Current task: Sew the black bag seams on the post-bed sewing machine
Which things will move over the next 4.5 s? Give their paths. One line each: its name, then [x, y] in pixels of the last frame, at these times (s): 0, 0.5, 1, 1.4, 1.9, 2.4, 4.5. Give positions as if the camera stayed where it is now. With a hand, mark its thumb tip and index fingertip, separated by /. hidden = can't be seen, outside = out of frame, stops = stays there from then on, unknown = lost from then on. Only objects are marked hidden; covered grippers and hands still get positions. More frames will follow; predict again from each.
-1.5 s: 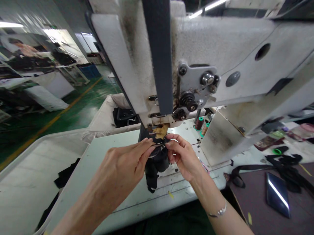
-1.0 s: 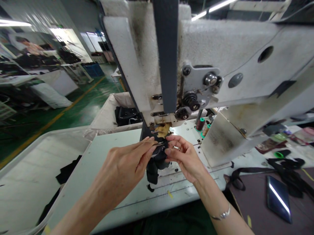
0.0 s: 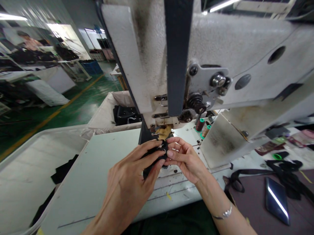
black bag: [154, 155] [152, 153] [151, 150] [153, 146] [153, 148] [155, 154] [149, 154]
left hand: [161, 159]/[166, 152] [157, 157]/[155, 149] [156, 158]/[161, 152] [140, 164]/[162, 157] [140, 165]/[161, 156] [139, 160]/[160, 151] [149, 142]/[157, 138]
right hand: [169, 154]/[169, 142] [163, 151]/[169, 142] [162, 159]/[172, 147] [165, 162]/[171, 148] [163, 161]/[169, 147] [163, 155]/[170, 143] [157, 150]/[168, 137]

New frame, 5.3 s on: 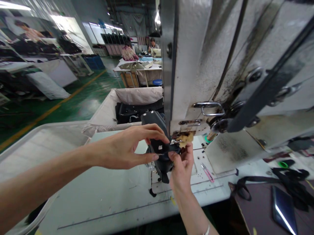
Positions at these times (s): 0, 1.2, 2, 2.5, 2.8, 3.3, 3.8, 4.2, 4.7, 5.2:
black bag: [160, 145] [163, 158] [158, 145] [159, 145] [158, 146] [157, 145] [159, 142] [161, 146] [159, 145] [153, 145]
left hand: [159, 155]/[168, 144] [157, 151]/[163, 150] [153, 156]/[161, 147] [156, 158]/[160, 147] [155, 157]/[159, 148] [158, 151]/[161, 148] [157, 161]/[168, 152] [148, 158]/[166, 154] [151, 165]/[169, 155] [161, 168]/[173, 156]
right hand: [171, 152]/[180, 141] [170, 151]/[179, 142] [167, 152]/[181, 140] [167, 153]/[179, 141] [164, 155]/[181, 140] [161, 155]/[178, 142] [175, 151]/[181, 141] [169, 153]/[177, 140] [172, 152]/[177, 138] [174, 150]/[175, 137]

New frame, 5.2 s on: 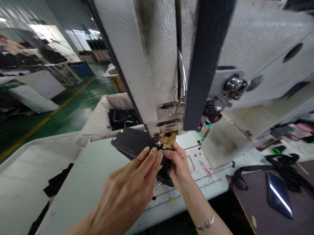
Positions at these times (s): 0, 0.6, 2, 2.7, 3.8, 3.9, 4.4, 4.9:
black bag: [141, 149] [141, 154] [136, 169] [122, 181] [123, 171] [123, 172] [128, 170] [126, 167]
left hand: [151, 172]/[162, 158] [154, 167]/[160, 142] [149, 170]/[158, 145] [157, 154]/[167, 139] unknown
right hand: [163, 152]/[164, 138] [162, 156]/[169, 141] [167, 162]/[173, 145] [168, 162]/[174, 144] [168, 162]/[173, 144] [168, 161]/[173, 144] stops

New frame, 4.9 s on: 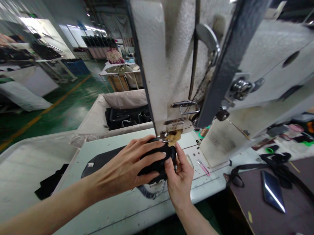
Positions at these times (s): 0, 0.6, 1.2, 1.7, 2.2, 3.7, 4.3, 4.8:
black bag: [130, 164] [122, 165] [119, 167] [118, 166] [119, 165] [117, 170] [117, 173] [126, 184]
left hand: [155, 167]/[165, 154] [144, 163]/[165, 156] [144, 164]/[165, 158] [144, 162]/[167, 159] [141, 161]/[167, 159] [147, 159]/[168, 151] [145, 162]/[163, 150] [151, 165]/[167, 148]

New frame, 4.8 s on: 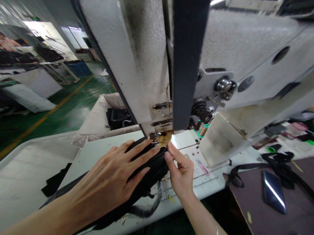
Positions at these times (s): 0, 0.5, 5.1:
black bag: [118, 186] [142, 189] [165, 186]
left hand: [145, 167]/[160, 149] [151, 173]/[162, 148] [171, 171]/[161, 144]
right hand: [167, 155]/[168, 144] [168, 153]/[168, 143] [188, 199]/[165, 191]

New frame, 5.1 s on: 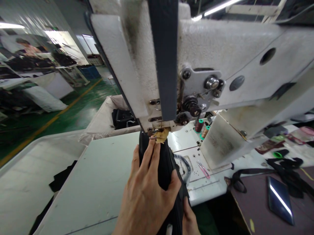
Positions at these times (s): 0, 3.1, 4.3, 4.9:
black bag: [162, 183] [151, 175] [151, 197] [152, 199]
pink thread snips: [203, 170] [203, 170] [198, 147] [162, 171]
left hand: [168, 168]/[160, 141] [150, 126]/[150, 129] [141, 163]/[134, 137] [148, 209]/[145, 185]

